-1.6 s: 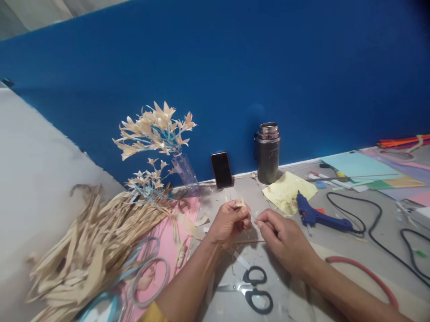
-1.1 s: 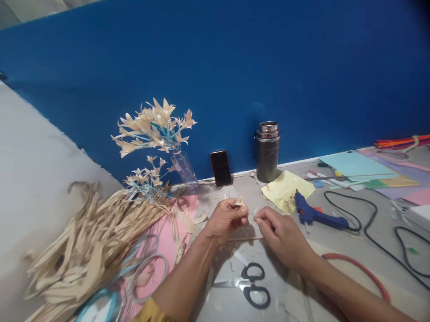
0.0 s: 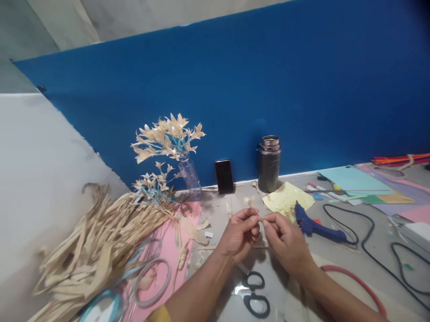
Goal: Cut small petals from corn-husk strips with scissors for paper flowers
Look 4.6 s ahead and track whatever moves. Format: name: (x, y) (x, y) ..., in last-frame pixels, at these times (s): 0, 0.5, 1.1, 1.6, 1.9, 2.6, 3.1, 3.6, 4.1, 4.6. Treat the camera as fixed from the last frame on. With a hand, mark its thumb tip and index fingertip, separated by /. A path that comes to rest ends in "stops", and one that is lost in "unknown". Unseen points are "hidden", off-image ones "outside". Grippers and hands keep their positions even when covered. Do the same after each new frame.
small corn-husk flower on wire stem: (256, 217) (247, 206) (248, 208) (250, 211) (252, 209) (254, 212) (258, 217) stops
left hand: (258, 217)/(257, 215) (250, 210)/(253, 211) (253, 212)/(254, 214) (258, 214)/(258, 217) (257, 214)/(261, 211) (259, 215)/(262, 221) (259, 220)/(264, 233) (260, 217)/(264, 237) (261, 220)/(267, 235) (261, 220)/(267, 238)
right hand: (265, 222)/(262, 228) (264, 224)/(262, 228) (261, 224)/(259, 233) (262, 224)/(262, 235) (264, 224)/(263, 235) (264, 226)/(263, 236) (265, 222)/(261, 222) (266, 220)/(262, 222) (267, 220)/(263, 223) (268, 220)/(264, 225)

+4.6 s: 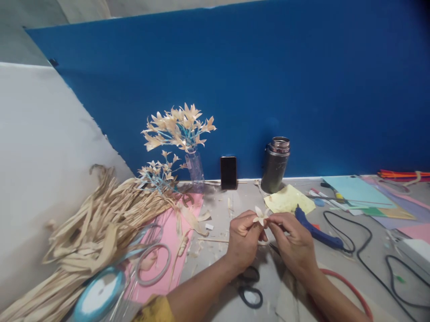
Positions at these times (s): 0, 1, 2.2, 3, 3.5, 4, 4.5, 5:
small corn-husk flower on wire stem: (260, 217) (262, 217) (256, 209) (256, 210) (261, 223) (268, 210) (249, 199) (251, 189)
left hand: (265, 219)/(269, 237) (272, 219)/(265, 201) (262, 212)/(257, 221) (263, 216)/(265, 231) (261, 224)/(273, 225) (265, 222)/(274, 217) (261, 214)/(266, 217) (261, 218)/(264, 221)
right hand: (271, 220)/(267, 225) (271, 218)/(267, 222) (264, 220)/(263, 227) (268, 217)/(262, 217) (271, 217)/(264, 218) (268, 218)/(263, 224) (263, 220)/(256, 224) (261, 222)/(257, 230)

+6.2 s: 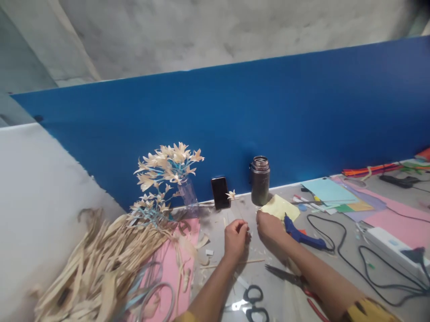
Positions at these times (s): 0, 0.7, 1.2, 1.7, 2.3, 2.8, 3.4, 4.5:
small corn-husk flower on wire stem: (231, 195) (243, 212) (249, 224) (244, 224) (252, 198) (246, 190) (240, 182) (236, 206)
second small corn-husk flower on wire stem: hidden (256, 212) (254, 212) (255, 212) (260, 197) (252, 184) (245, 173) (251, 193)
right hand: (254, 222)/(256, 216) (256, 226)/(253, 232) (257, 227)/(253, 232) (257, 227)/(253, 232) (257, 227)/(252, 229) (257, 228)/(254, 231) (256, 233)/(253, 237) (262, 226)/(258, 228)

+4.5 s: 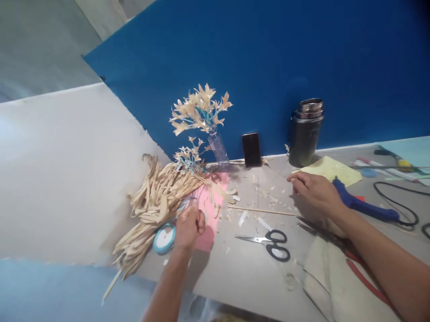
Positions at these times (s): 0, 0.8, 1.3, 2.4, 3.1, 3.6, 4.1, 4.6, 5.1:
left hand: (199, 202)/(199, 221) (237, 196)/(236, 199) (245, 218)/(248, 219) (266, 236)/(277, 234) (244, 218)/(245, 221) outside (215, 305)/(216, 318) (201, 205)/(201, 216) (187, 238)/(190, 235)
right hand: (295, 181)/(289, 183) (290, 183)/(291, 187) (289, 185)/(290, 190) (285, 190)/(286, 195) (286, 192)/(287, 196) (287, 193)/(287, 196) (285, 195)/(286, 200) (291, 194)/(290, 199) (286, 196)/(288, 197)

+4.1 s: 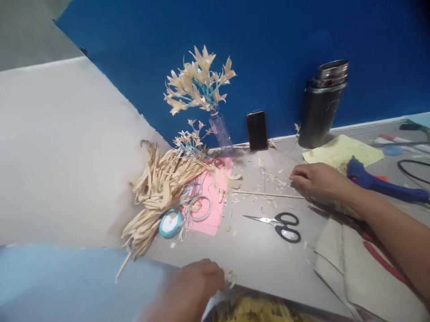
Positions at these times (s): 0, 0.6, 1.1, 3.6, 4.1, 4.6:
left hand: (222, 284)/(224, 296) (204, 190)/(205, 200) (191, 222)/(194, 219) unknown

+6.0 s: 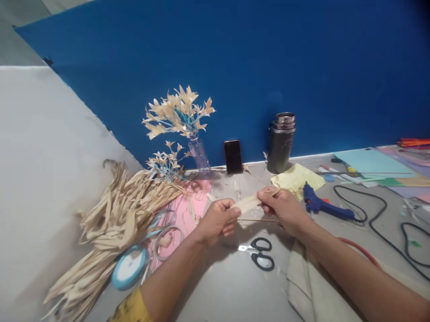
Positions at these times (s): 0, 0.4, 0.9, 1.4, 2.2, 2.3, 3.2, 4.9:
wide corn-husk strip: (247, 205) (221, 181) (239, 190) (253, 198) (249, 193) (246, 190) (256, 203) (239, 199)
thin wooden stick: (252, 220) (235, 221) (231, 203) (238, 209) (262, 184) (255, 211) (276, 177) hidden
left hand: (241, 208)/(230, 215) (221, 194)/(216, 197) (234, 201)/(231, 208) (248, 212)/(245, 221) (237, 209)/(229, 221) (236, 206)/(229, 218) (241, 212)/(239, 228) (228, 199)/(225, 212)
right hand: (259, 190)/(261, 203) (255, 222)/(257, 224) (249, 214)/(247, 221) (243, 204)/(254, 223) (267, 181)/(264, 197) (258, 189)/(252, 210) (275, 174)/(283, 194) unknown

